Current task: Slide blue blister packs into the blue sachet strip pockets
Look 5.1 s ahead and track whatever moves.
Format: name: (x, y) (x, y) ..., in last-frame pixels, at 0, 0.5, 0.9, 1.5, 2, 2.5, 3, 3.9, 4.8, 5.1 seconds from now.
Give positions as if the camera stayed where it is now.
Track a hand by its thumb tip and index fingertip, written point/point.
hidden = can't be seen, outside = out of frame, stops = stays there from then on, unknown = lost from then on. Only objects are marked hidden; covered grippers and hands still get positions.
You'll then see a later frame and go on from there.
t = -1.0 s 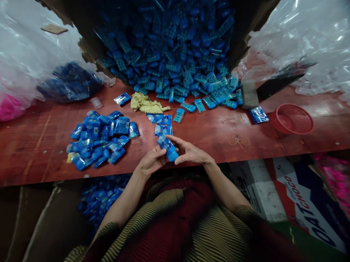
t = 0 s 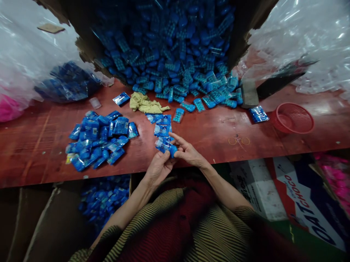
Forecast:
blue blister pack: (170, 149) (169, 148) (170, 151) (170, 150) (168, 149) (169, 150) (165, 151) (167, 151) (171, 150) (113, 133)
blue printed sachet: (165, 146) (163, 145) (165, 148) (165, 148) (164, 147) (166, 148) (164, 150) (164, 147) (167, 147) (111, 132)
left hand: (172, 149)/(175, 145) (168, 145)/(173, 145) (171, 149)/(174, 145) (171, 148)/(174, 145) (167, 146)/(173, 145) (160, 144)/(160, 144) (155, 142)/(155, 147) (166, 145)/(168, 143) (169, 144)/(173, 144) (114, 134)/(111, 131)
right hand: (173, 155)/(167, 134) (173, 150)/(168, 134) (172, 157)/(168, 135) (176, 153)/(168, 138) (173, 148)/(168, 138) (174, 148)/(171, 143) (168, 153)/(165, 143) (169, 157)/(169, 137) (177, 149)/(171, 139) (169, 151)/(165, 145)

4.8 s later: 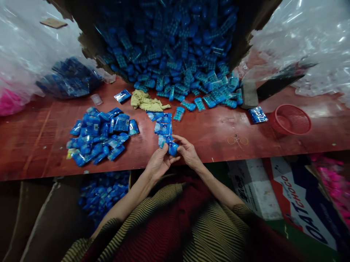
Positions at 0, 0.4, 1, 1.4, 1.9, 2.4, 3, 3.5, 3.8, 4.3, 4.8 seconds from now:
blue blister pack: (171, 147) (115, 129) hidden hidden hidden hidden hidden hidden hidden hidden hidden
blue printed sachet: (167, 144) (112, 128) hidden hidden hidden hidden hidden hidden hidden hidden hidden
blue printed sachet: hidden (165, 139) (165, 139) (165, 139) (165, 139) (165, 141) (164, 141) (159, 139) (161, 137) (164, 135) (168, 132)
left hand: (169, 142)/(173, 142) (115, 130)/(113, 127) (149, 132)/(146, 122) (157, 123)/(157, 115) (159, 142)/(159, 133) (161, 147)/(160, 138) (159, 147)/(157, 139) (158, 138)/(157, 138) (160, 135)/(158, 138) (164, 133)/(163, 136) (168, 131)/(166, 133)
right hand: (177, 146)/(171, 136) (169, 148)/(165, 143) (147, 112)/(147, 104) (158, 125)/(157, 119) (168, 146)/(166, 135) (168, 142)/(166, 140) (166, 141)/(164, 139) (164, 139)/(161, 138) (164, 136)/(164, 137) (165, 134)/(166, 138) (170, 130)/(171, 138)

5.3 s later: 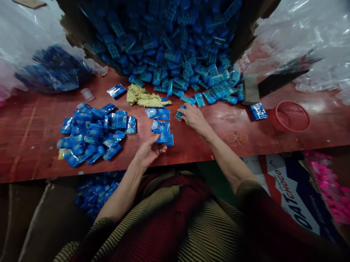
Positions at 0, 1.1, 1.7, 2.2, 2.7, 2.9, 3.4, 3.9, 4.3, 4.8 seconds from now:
blue blister pack: (181, 112) (186, 126) (182, 124) (178, 140) (175, 148) (173, 145) (172, 148) stops
blue printed sachet: (165, 139) (166, 143) (165, 141) (165, 141) (163, 143) (164, 142) (165, 143) (165, 144) stops
left hand: (161, 134)/(161, 138) (163, 135)/(162, 144) (157, 135)/(159, 143) (158, 135)/(160, 141) (156, 136)/(158, 139) (159, 137)/(160, 138) (166, 142)/(167, 138) (169, 148)/(171, 142) (172, 147)/(175, 144) (173, 148)/(176, 143)
right hand: (180, 116)/(177, 111) (164, 132)/(163, 126) (183, 130)/(178, 123) (181, 144)/(175, 140) (177, 150)/(171, 143) (175, 150)/(168, 142) (173, 154)/(174, 128) (173, 161)/(166, 132) stops

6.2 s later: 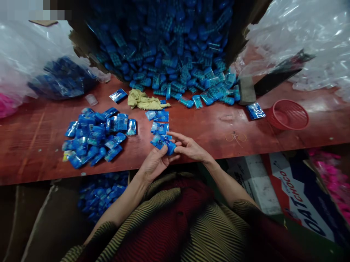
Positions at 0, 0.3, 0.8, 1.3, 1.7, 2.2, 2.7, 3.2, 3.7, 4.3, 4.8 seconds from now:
blue blister pack: (168, 146) (168, 145) (166, 140) (166, 142) (168, 143) (168, 141) (92, 123) (92, 123) hidden hidden hidden
blue printed sachet: (161, 143) (161, 143) (160, 138) (161, 139) (164, 140) (164, 139) (90, 124) (90, 124) hidden hidden hidden
left hand: (169, 145)/(173, 140) (171, 146)/(174, 141) (164, 136)/(165, 138) (164, 138)/(165, 136) (168, 142)/(170, 136) (168, 138)/(172, 137) (96, 128)/(70, 120) (161, 146)/(158, 136) (150, 104)/(142, 95) (164, 135)/(162, 135) (163, 137)/(162, 138)
right hand: (173, 150)/(165, 133) (173, 150)/(165, 135) (169, 146)/(166, 135) (170, 148)/(168, 130) (172, 154)/(165, 132) (173, 146)/(167, 134) (170, 133)/(167, 130) (167, 140)/(166, 138) (167, 139)/(166, 140) (167, 139)/(168, 129) (164, 136)/(166, 139)

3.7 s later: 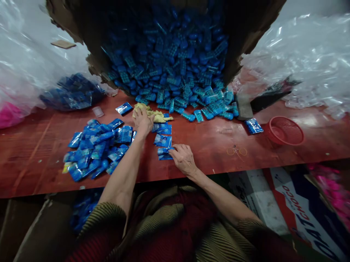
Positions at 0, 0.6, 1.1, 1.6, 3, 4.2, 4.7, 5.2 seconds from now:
blue blister pack: (188, 116) (188, 116) (188, 116) (188, 116) (188, 116) (189, 130) stops
blue printed sachet: (165, 153) (171, 148) (167, 152) (169, 147) (167, 151) (169, 153) (171, 153) (168, 154)
left hand: (154, 117)/(147, 108) (169, 148)/(166, 148) (167, 150)/(166, 150) (169, 147)/(168, 147) (166, 149)/(165, 152) (166, 150)/(164, 153) (169, 151)/(167, 157) (166, 152)/(164, 154)
right hand: (171, 152)/(169, 152) (171, 152)/(172, 142) (169, 149)/(170, 152) (170, 143)/(174, 150) (170, 146)/(166, 135) (182, 135)/(180, 128) (169, 142)/(166, 136) (170, 147)/(168, 138)

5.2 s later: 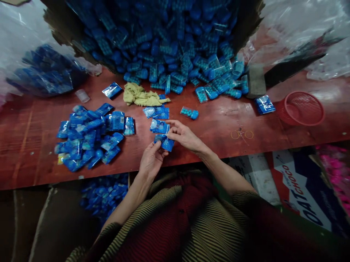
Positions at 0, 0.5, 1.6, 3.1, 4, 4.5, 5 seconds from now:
blue blister pack: (189, 113) (189, 113) (177, 137) (168, 147) (172, 143) (171, 143) (92, 132)
blue printed sachet: (165, 143) (164, 141) (164, 139) (161, 143) (166, 139) (166, 141) (90, 133)
left hand: (163, 140)/(161, 142) (162, 141)/(161, 143) (154, 139)/(158, 140) (162, 141)/(165, 134) (170, 143)/(172, 134) (172, 143)/(173, 133) (84, 134)/(107, 122)
right hand: (166, 135)/(163, 124) (163, 135)/(162, 126) (176, 140)/(169, 134) (172, 151)/(166, 131) (177, 150)/(166, 124) (174, 146)/(167, 125) (170, 138)/(165, 129)

